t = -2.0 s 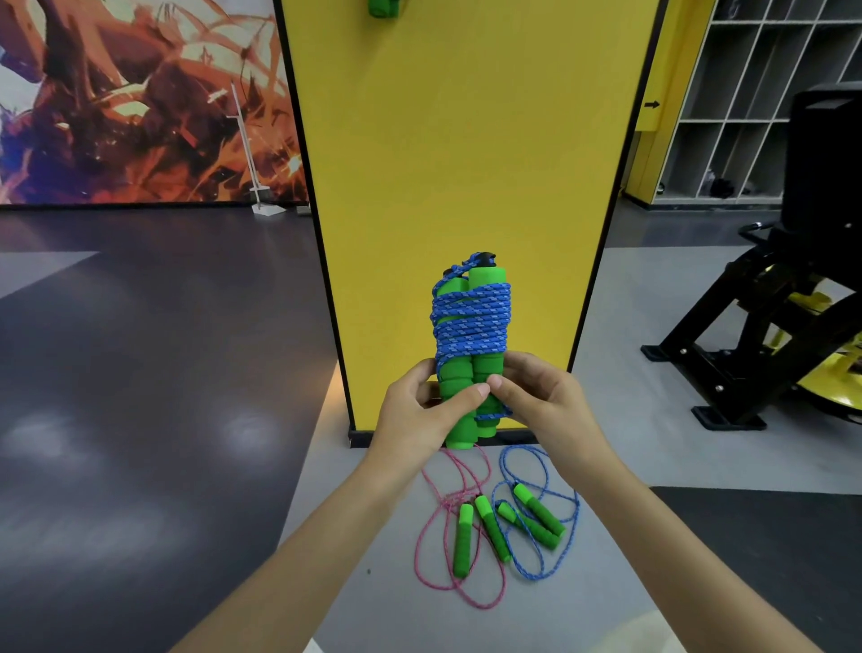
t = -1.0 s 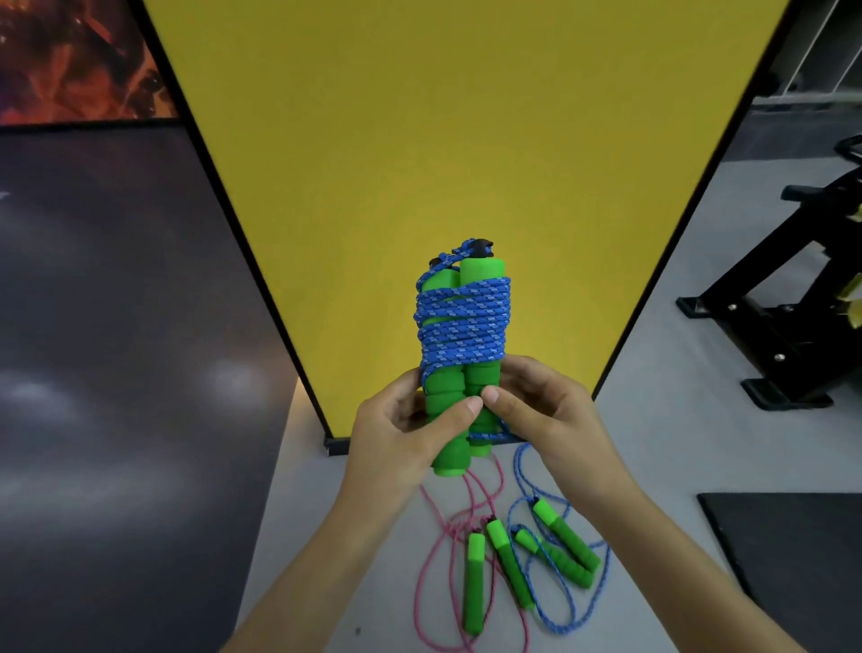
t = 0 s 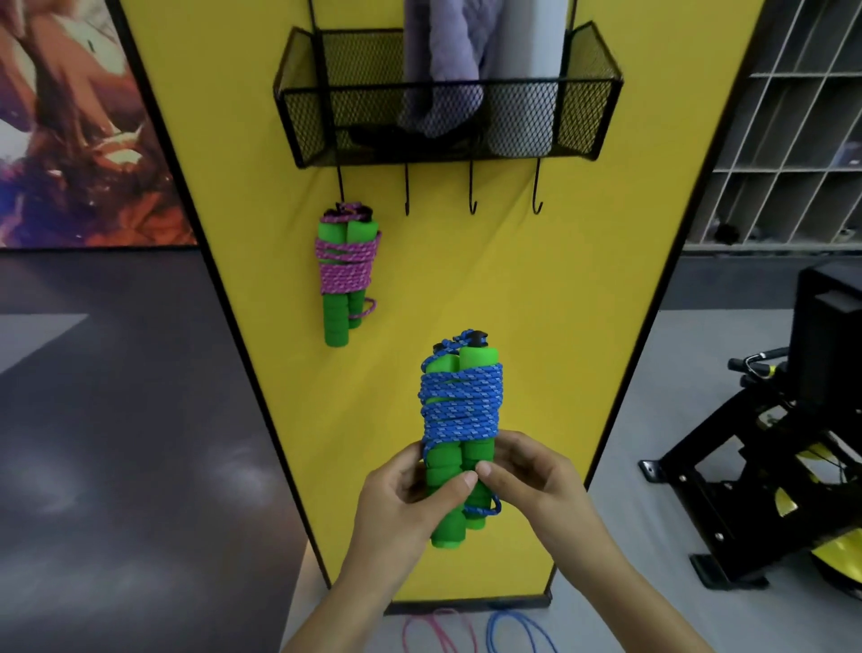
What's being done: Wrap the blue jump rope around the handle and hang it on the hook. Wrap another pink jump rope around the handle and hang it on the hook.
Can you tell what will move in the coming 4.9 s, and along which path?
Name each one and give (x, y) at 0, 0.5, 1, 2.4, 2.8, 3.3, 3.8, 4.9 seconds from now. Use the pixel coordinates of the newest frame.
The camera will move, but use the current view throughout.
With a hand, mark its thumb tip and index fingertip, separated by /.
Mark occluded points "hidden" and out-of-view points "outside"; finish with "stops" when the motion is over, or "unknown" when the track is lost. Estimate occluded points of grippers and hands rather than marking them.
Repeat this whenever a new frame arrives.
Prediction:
bundled blue jump rope with green handles: (461, 431) (439, 279) (413, 268) (412, 259) stops
loose pink jump rope with green handles: (439, 633) (439, 633) (439, 633) (439, 633) (439, 633) (439, 633) (439, 633) outside
left hand: (479, 481)/(468, 451) (454, 312)/(447, 286) (427, 289)/(419, 278) (398, 412)/(418, 416) (413, 509)/(432, 517) (419, 602)/(431, 611) outside outside
right hand: (482, 470)/(469, 441) (458, 302)/(451, 286) (427, 281)/(421, 274) (470, 405)/(456, 406) (483, 511)/(470, 511) (478, 612)/(469, 615) outside outside

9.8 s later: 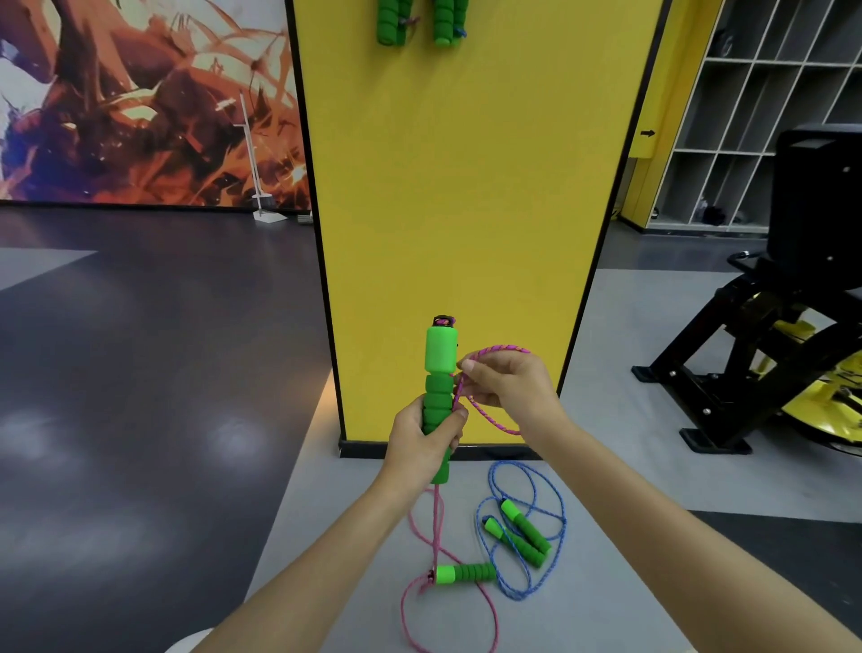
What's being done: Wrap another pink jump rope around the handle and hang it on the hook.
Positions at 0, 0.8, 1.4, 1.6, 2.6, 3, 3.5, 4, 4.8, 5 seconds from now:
loose pink jump rope with green handles: (439, 400) (448, 407) (446, 410) (444, 409) (449, 411) (449, 420) stops
left hand: (463, 410)/(459, 414) (474, 418)/(467, 427) (472, 419)/(469, 425) (466, 420)/(469, 418) (475, 420)/(469, 428) (475, 428)/(466, 440) (476, 430)/(469, 444) (470, 419)/(470, 420) (473, 427)/(465, 435) (473, 428)/(467, 436)
right hand: (464, 366)/(461, 370) (518, 203)/(513, 207) (471, 363)/(467, 366) (459, 402)/(458, 409) (491, 305)/(492, 310) (530, 191)/(527, 195) (481, 299)/(483, 292) (462, 391)/(458, 393) (471, 351)/(471, 358) (480, 317)/(479, 323)

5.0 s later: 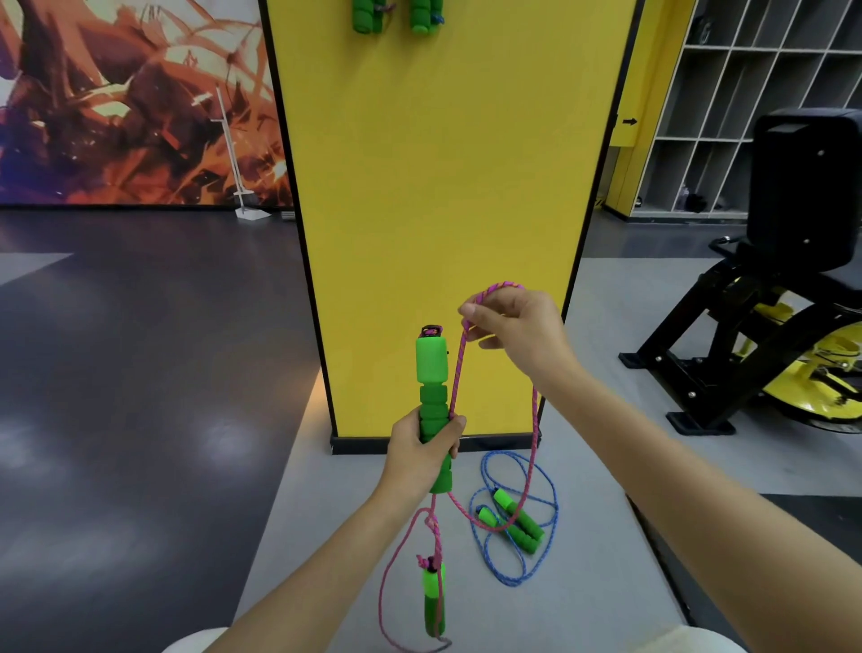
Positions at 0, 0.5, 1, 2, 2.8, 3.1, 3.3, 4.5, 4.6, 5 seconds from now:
left hand: (461, 419)/(456, 427) (463, 427)/(457, 437) (465, 421)/(459, 430) (463, 419)/(456, 430) (458, 425)/(452, 438) (463, 436)/(456, 444) (464, 435)/(457, 443) (458, 426)/(450, 437) (460, 428)/(452, 437) (464, 434)/(456, 442)
right hand: (464, 307)/(464, 313) (495, 231)/(489, 235) (462, 349)/(463, 341) (457, 369)/(456, 376) (482, 251)/(478, 259) (502, 190)/(495, 198) (501, 227)/(495, 229) (460, 353)/(461, 361) (466, 333)/(466, 342) (477, 264)/(475, 271)

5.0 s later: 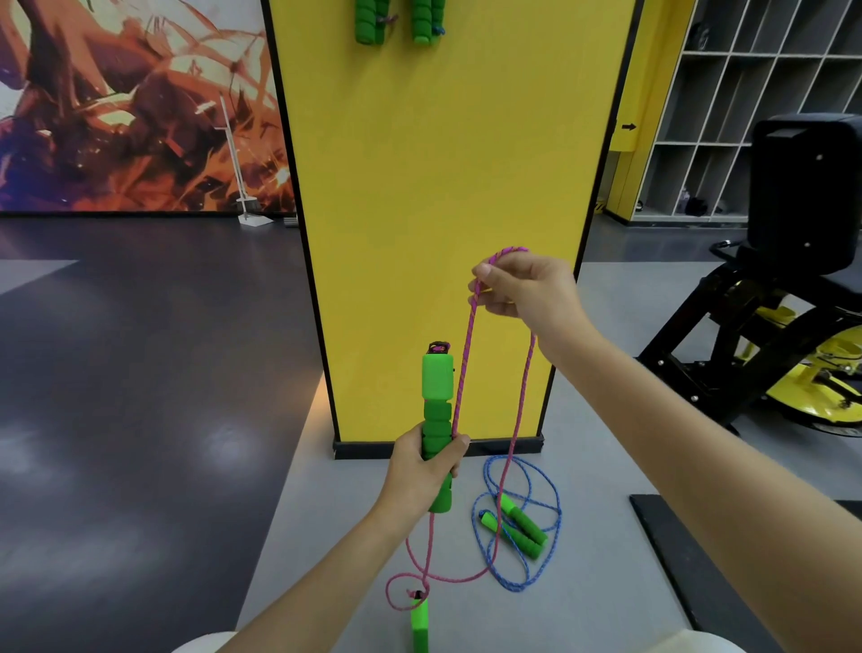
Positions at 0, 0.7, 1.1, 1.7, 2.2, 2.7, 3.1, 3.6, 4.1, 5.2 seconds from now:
loose pink jump rope with green handles: (438, 429) (437, 433) (431, 425) (428, 428) (434, 437) (434, 438) (433, 438) (425, 434) (428, 436) (429, 451)
left hand: (466, 437)/(459, 446) (466, 441)/(459, 446) (458, 430)/(458, 422) (455, 432)/(449, 442) (464, 444)/(457, 452) (463, 446)/(455, 457) (462, 442)/(452, 454) (452, 439)/(452, 435) (455, 442)/(450, 448) (456, 452)/(450, 457)
right hand: (478, 270)/(476, 277) (460, 330)/(467, 312) (446, 408)/(440, 402) (456, 363)/(451, 370) (479, 281)/(475, 287) (498, 199)/(493, 204) (458, 322)/(463, 314) (439, 425)/(436, 435) (454, 373)/(453, 378) (495, 247)/(494, 246)

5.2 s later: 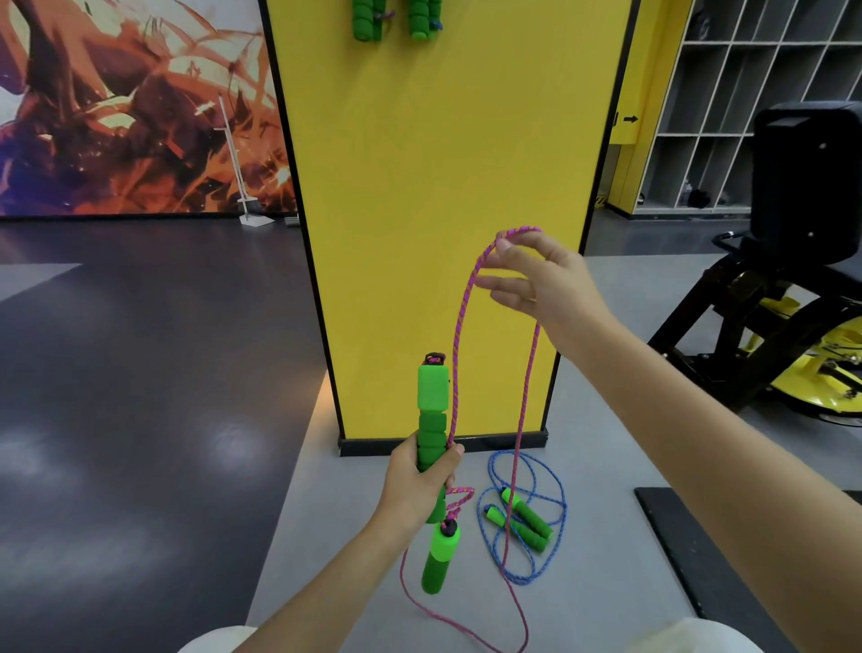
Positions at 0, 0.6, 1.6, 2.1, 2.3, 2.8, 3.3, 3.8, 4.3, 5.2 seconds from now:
loose pink jump rope with green handles: (434, 444) (439, 433) (438, 448) (440, 447) (443, 451) (444, 452) (447, 485) (456, 493) (465, 475) (466, 464)
left hand: (460, 445)/(454, 451) (469, 432)/(467, 427) (464, 457)/(463, 458) (464, 459)/(464, 457) (467, 464)/(467, 461) (468, 458)/(468, 456) (478, 453)/(474, 454) (468, 466)/(464, 465) (482, 474)/(485, 469) (479, 527)/(472, 510)
right hand: (495, 241)/(495, 240) (462, 423)/(456, 400) (476, 352)/(470, 352) (482, 301)/(478, 303) (483, 286)/(478, 289) (500, 294)/(494, 298) (448, 527)/(442, 503) (479, 444)/(472, 447) (474, 398)/(473, 403) (526, 378)/(479, 389)

